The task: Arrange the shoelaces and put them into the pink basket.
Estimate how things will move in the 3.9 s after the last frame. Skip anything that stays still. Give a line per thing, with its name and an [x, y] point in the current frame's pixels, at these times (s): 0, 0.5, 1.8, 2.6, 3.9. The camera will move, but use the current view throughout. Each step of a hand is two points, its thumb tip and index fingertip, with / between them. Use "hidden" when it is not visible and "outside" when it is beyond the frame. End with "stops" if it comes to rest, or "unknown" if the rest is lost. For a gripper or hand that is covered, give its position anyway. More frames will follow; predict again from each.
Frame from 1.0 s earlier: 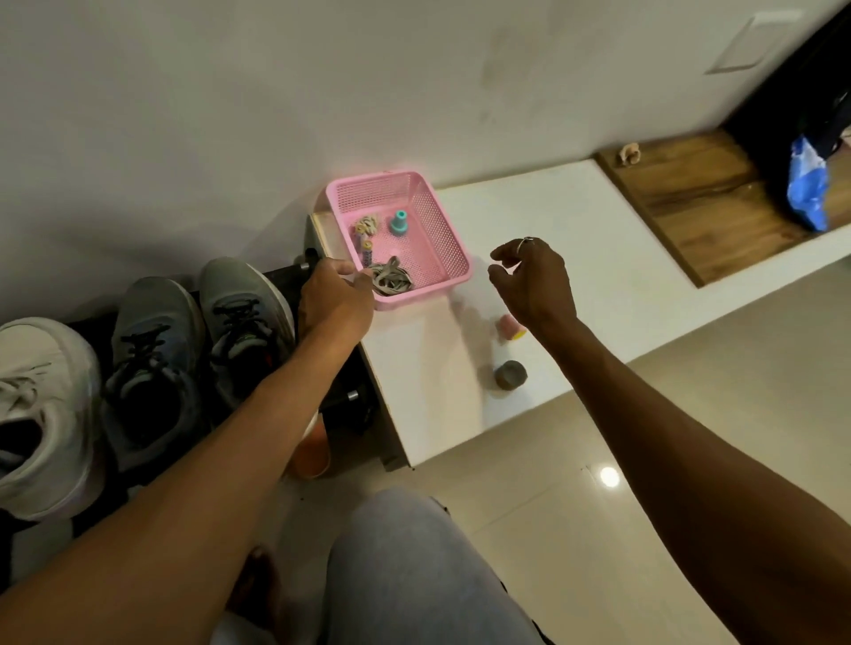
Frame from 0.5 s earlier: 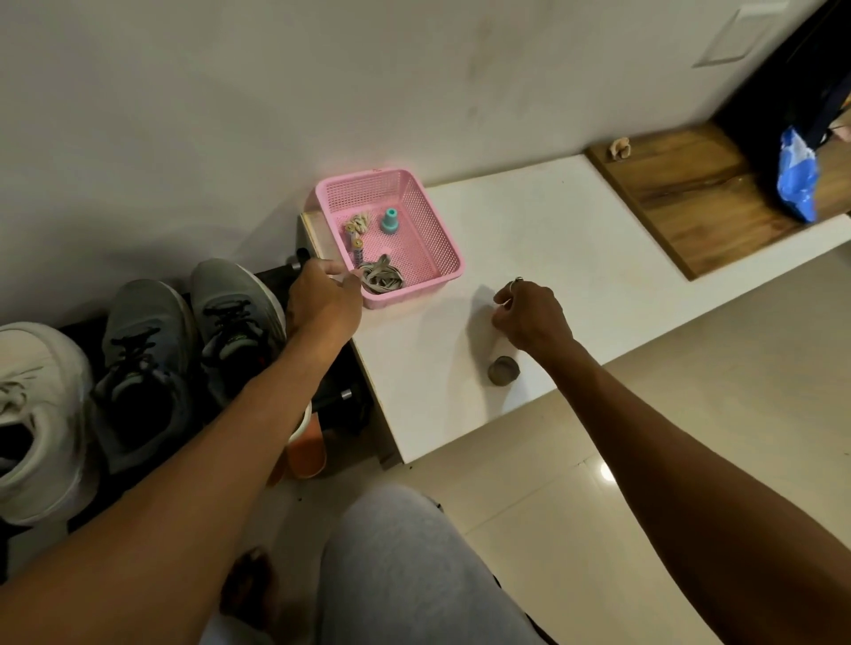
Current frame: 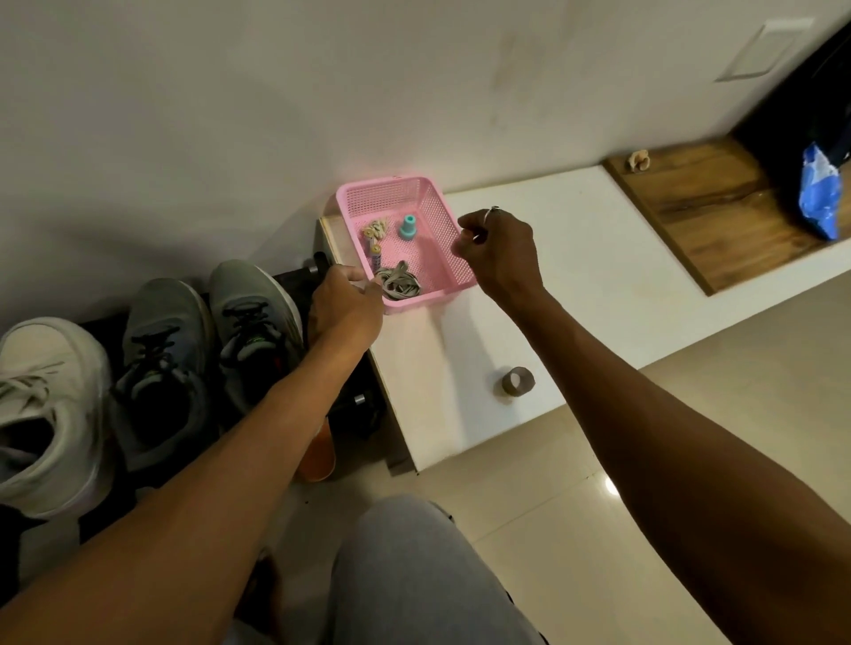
small brown tape roll: [517, 382] [517, 382] [519, 370] [482, 263] [431, 272]
right hand: [467, 236]/[464, 224] [425, 232]/[419, 220] [483, 374]/[508, 355] [454, 276]/[466, 263] [423, 277]/[431, 250]

